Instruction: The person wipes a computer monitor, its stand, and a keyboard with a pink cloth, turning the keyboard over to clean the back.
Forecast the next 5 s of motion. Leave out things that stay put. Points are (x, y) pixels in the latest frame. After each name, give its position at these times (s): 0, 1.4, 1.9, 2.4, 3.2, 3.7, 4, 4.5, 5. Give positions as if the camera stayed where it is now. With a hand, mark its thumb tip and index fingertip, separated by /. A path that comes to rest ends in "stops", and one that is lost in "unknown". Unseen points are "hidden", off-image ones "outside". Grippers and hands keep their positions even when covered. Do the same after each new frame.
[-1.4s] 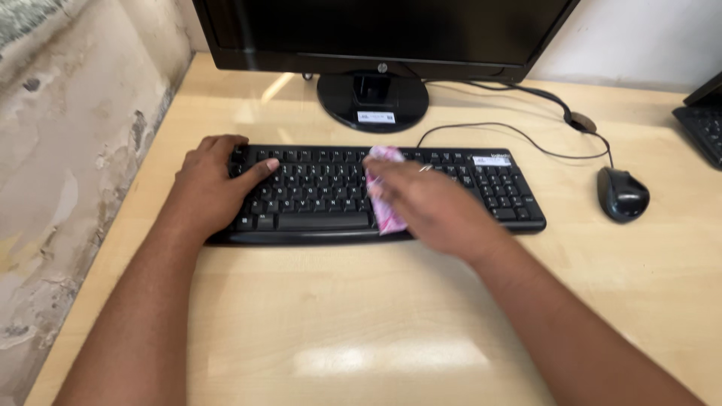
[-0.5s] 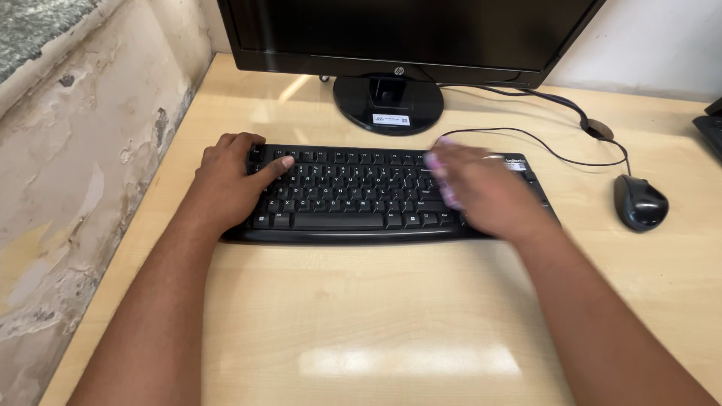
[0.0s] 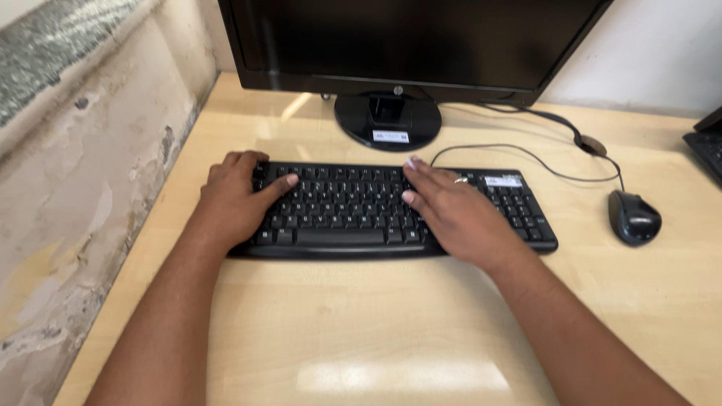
pink patterned cloth: (413, 166) (485, 180) (506, 202) (474, 190) (417, 170) (466, 163) (441, 171) (446, 166) (462, 171)
left hand: (296, 179)/(262, 160) (294, 174)/(260, 153) (297, 181)/(260, 157) (298, 182)/(258, 157) (295, 179)/(260, 158) (300, 180)/(260, 158) (298, 182)/(261, 161) (299, 176)/(260, 155) (262, 193)/(246, 169)
right hand: (415, 195)/(414, 163) (478, 191)/(474, 164) (504, 187)/(509, 186) (405, 197)/(402, 167) (432, 183)/(416, 166) (479, 174)/(461, 153) (462, 183)/(441, 160) (470, 181)/(447, 152) (482, 185)/(468, 161)

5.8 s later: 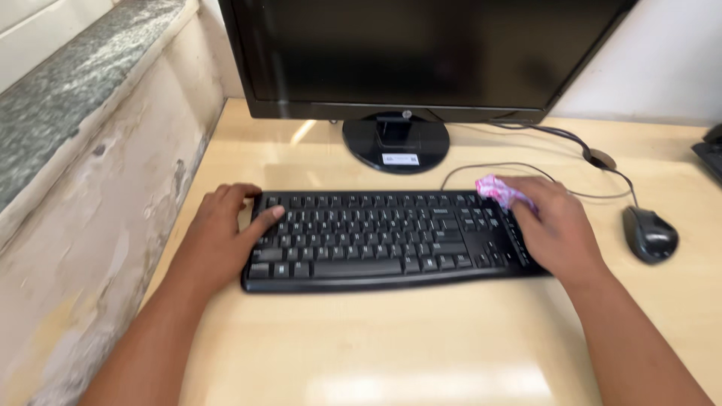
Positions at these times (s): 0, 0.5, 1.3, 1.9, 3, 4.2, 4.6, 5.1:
pink patterned cloth: (500, 192) (496, 179) (544, 158) (436, 203) (503, 188) (384, 197) (278, 184) (347, 191)
left hand: (279, 213)/(257, 199) (287, 205)/(266, 194) (275, 209)/(250, 198) (289, 204)/(257, 189) (287, 211)/(257, 193) (428, 250)/(405, 184) (284, 198)/(271, 180) (365, 231)/(393, 200)
right hand: (516, 203)/(501, 180) (521, 187)/(508, 170) (560, 167)/(557, 153) (463, 220)/(454, 205) (510, 200)/(506, 186) (487, 204)/(484, 171) (510, 200)/(512, 182) (508, 199)/(509, 182)

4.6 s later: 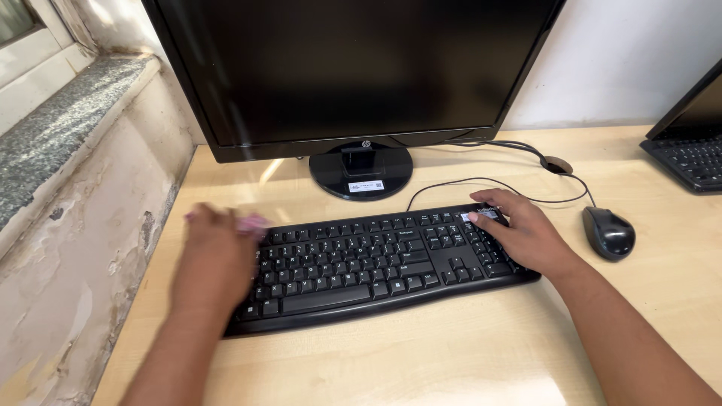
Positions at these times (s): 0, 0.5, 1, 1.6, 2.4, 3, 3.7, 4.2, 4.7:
pink patterned cloth: (247, 224) (314, 224) (331, 232) (277, 231) (303, 222) (245, 216) (259, 238) (331, 237) (418, 259)
left hand: (253, 237)/(240, 221) (335, 261)/(360, 228) (342, 256)/(344, 249) (290, 246)/(278, 248) (299, 242)/(307, 237) (249, 236)/(262, 210) (266, 233)/(273, 214) (336, 248)/(339, 259) (425, 305)/(419, 277)

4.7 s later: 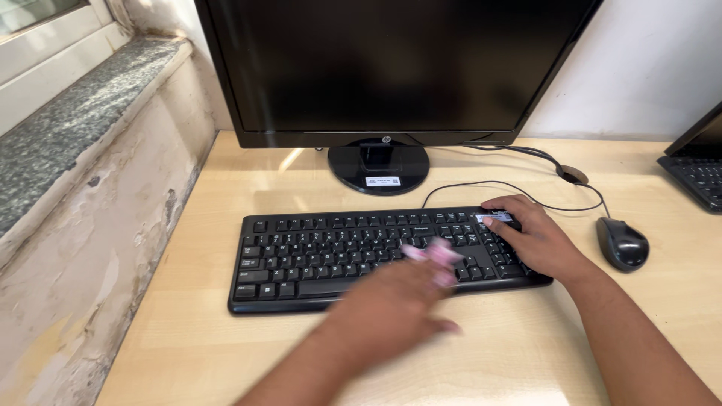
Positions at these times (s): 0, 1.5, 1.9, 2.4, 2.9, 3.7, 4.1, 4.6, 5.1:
pink patterned cloth: (435, 258) (373, 227) (266, 209) (382, 233) (277, 210) (283, 205) (369, 226) (314, 206) (403, 231)
left hand: (441, 304)/(435, 277) (366, 258)/(382, 242) (263, 223)/(274, 210) (364, 257)/(379, 244) (274, 217)/(277, 202) (270, 218)/(280, 202) (340, 248)/(354, 238) (297, 230)/(309, 216) (386, 244)/(392, 219)
right hand: (486, 221)/(484, 209) (486, 219)/(483, 209) (487, 220)/(484, 210) (486, 220)/(483, 210) (486, 220)/(483, 209) (485, 220)/(482, 210) (486, 220)/(483, 209) (485, 219)/(483, 209) (450, 227)/(441, 204)

